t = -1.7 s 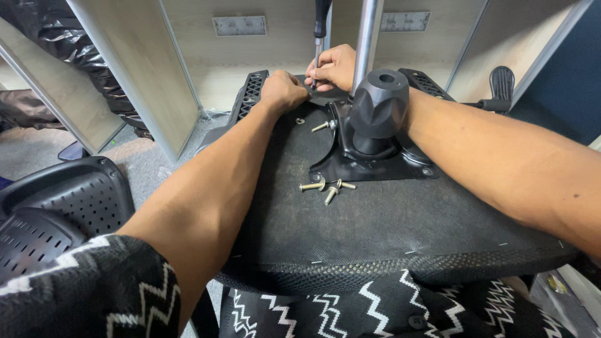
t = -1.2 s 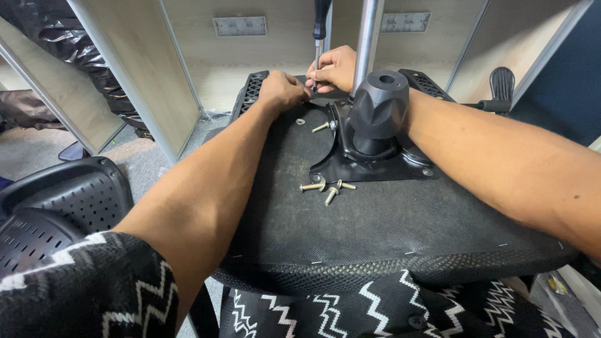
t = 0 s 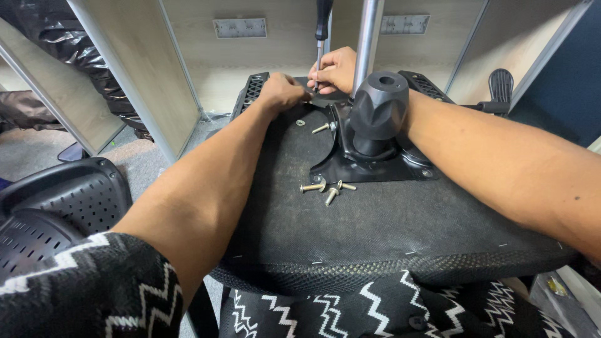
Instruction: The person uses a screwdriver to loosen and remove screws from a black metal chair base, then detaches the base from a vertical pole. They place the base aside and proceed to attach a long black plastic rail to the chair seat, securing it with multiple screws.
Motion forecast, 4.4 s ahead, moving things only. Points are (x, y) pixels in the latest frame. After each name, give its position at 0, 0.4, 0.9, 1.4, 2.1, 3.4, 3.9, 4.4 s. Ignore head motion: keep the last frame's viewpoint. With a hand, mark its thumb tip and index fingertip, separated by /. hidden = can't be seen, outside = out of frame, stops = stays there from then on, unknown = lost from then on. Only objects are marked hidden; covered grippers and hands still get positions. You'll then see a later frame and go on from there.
black-handled screwdriver: (321, 34) (320, 33) (319, 35) (315, 35) (312, 37) (313, 40) (297, 39) (298, 44)
left hand: (307, 99)/(299, 98) (306, 98)/(294, 98) (304, 84)/(303, 86) (311, 59)/(316, 55) (311, 59)/(314, 58) (311, 67)/(309, 64) (306, 41)/(306, 34) (309, 46)/(313, 45)
right hand: (314, 73)/(310, 75) (313, 74)/(311, 76) (311, 74)/(307, 75) (310, 75)/(304, 75) (309, 79)/(303, 78) (312, 77)/(306, 77) (312, 80)/(306, 82) (393, 3)/(391, 4)

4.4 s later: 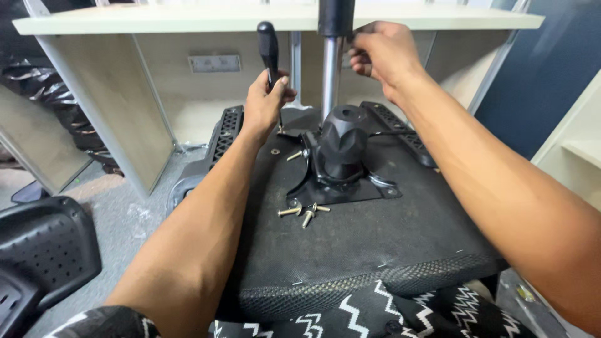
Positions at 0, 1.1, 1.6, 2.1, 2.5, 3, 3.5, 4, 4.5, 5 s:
black-handled screwdriver: (273, 77) (280, 73) (281, 70) (278, 70) (279, 71) (279, 69) (281, 73) (280, 65) (282, 60) (283, 57)
left hand: (284, 79)/(288, 77) (292, 81)/(295, 74) (289, 75)/(291, 73) (282, 77)/(284, 71) (284, 78)/(285, 72) (284, 74)/(279, 69) (283, 78)/(288, 77) (289, 74)/(280, 79) (283, 64)/(291, 69) (291, 65)/(286, 66)
right hand: (356, 42)/(354, 43) (264, 47)/(273, 26) (261, 45)/(280, 23) (272, 36)/(266, 28) (259, 45)/(282, 26) (263, 36)/(280, 24) (261, 39)/(282, 19) (254, 49)/(270, 13) (271, 40)/(282, 37) (283, 36)/(288, 37)

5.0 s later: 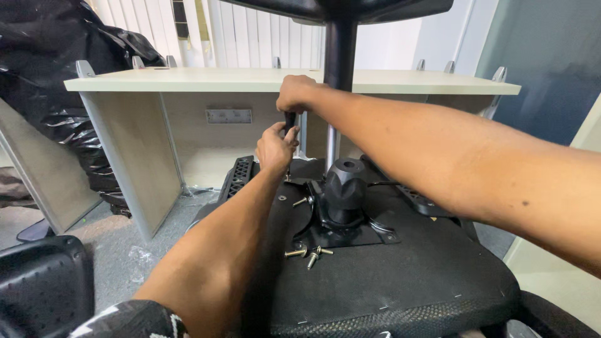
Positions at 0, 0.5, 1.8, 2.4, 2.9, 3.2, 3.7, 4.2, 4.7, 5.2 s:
left hand: (296, 131)/(292, 131) (298, 138)/(289, 141) (303, 138)/(294, 139) (300, 139)/(288, 142) (295, 136)/(292, 139) (289, 132)/(289, 125) (297, 135)/(287, 133) (297, 138)/(292, 147) (294, 132)/(289, 134) (289, 135)/(292, 136)
right hand: (290, 108)/(295, 109) (263, 103)/(288, 82) (275, 109)/(287, 86) (275, 105)/(291, 98) (269, 110)/(290, 87) (278, 106)/(288, 80) (286, 103)/(293, 79) (270, 106)/(288, 79) (271, 107)/(293, 81) (279, 98)/(274, 94)

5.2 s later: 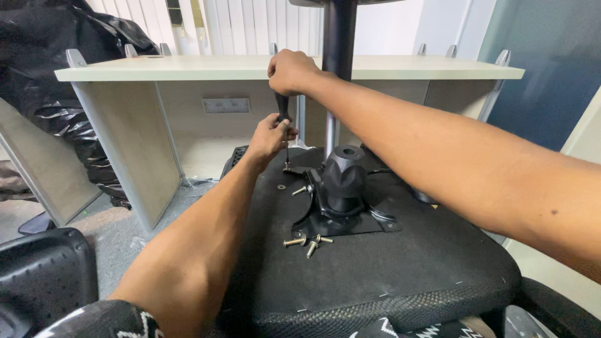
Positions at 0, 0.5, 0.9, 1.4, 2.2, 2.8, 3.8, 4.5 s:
left hand: (287, 121)/(290, 121) (294, 123)/(284, 129) (291, 119)/(294, 117) (292, 116)/(289, 120) (296, 122)/(294, 123) (295, 125)/(296, 130) (294, 125)/(290, 129) (293, 134)/(288, 135)
right hand: (276, 81)/(271, 77) (283, 87)/(282, 73) (267, 88)/(279, 71) (278, 89)/(283, 84) (276, 91)/(298, 63) (267, 94)/(291, 68) (271, 94)/(288, 78) (282, 94)/(287, 66)

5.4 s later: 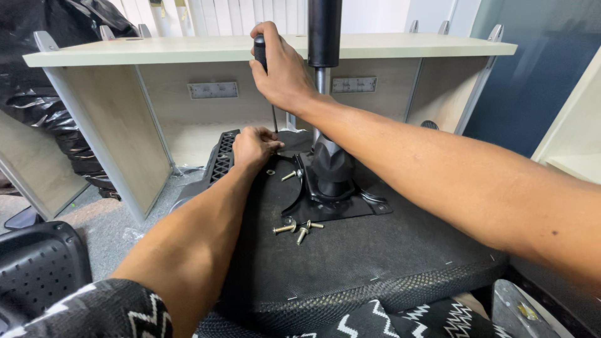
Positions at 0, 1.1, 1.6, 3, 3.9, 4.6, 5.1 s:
black-handled screwdriver: (268, 86) (271, 93) (271, 96) (266, 89) (264, 100) (288, 110) (301, 114)
silver screw: (279, 147) (278, 148) (278, 148) (267, 146) hidden (274, 172) (272, 186)
left hand: (280, 146)/(274, 141) (277, 144)/(274, 142) (276, 145)/(275, 141) (264, 139)/(263, 133) (264, 165)/(266, 164) (259, 164)/(266, 156) (285, 174)/(284, 167)
right hand: (254, 63)/(257, 36) (257, 71)/(264, 47) (256, 75)/(264, 53) (250, 65)/(265, 39) (245, 72)/(256, 50) (283, 83)/(300, 68) (293, 80)/(311, 66)

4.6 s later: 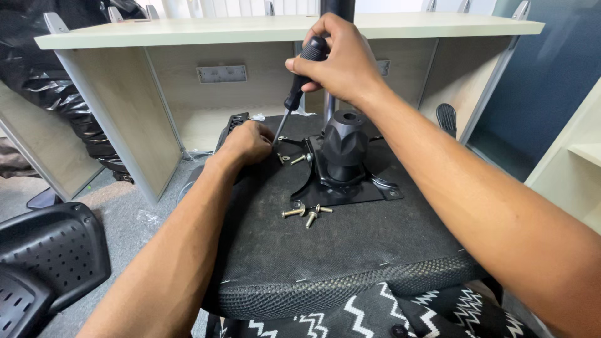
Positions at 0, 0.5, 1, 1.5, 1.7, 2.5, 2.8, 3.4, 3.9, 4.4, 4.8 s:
black-handled screwdriver: (296, 92) (310, 96) (307, 95) (303, 121) (313, 133) (337, 140) (336, 142) (339, 144) (348, 144) (350, 140) (352, 139)
silver screw: (281, 157) (279, 171) (277, 188) (274, 209) stops
silver screw: (299, 160) (300, 159) (286, 168) (284, 202) stops
small metal washer: (285, 159) (285, 159) (285, 159) (285, 159) (285, 159) (285, 159) (285, 159) (282, 177) (278, 196) (287, 200) (287, 200)
small metal washer: (281, 138) (281, 138) (281, 138) (281, 138) (281, 138) (277, 141) (277, 149) (276, 169) (276, 195) hidden hidden
left hand: (266, 149)/(273, 141) (292, 160)/(291, 153) (280, 167)/(275, 165) (277, 200)/(279, 200) (278, 191)/(278, 193) (271, 142)/(276, 137) (275, 149)/(281, 144) (269, 174)/(276, 170) (275, 192)/(281, 186) (271, 193)/(283, 179) (268, 193)/(287, 180)
right hand: (290, 63)/(309, 46) (301, 59)/(321, 44) (305, 58)/(323, 44) (299, 98)/(319, 79) (313, 112)/(332, 93) (343, 121)/(366, 103) (346, 122)/(368, 104) (348, 121)/(370, 104) (368, 114)/(388, 100) (380, 106)/(397, 96) (388, 103)/(403, 93)

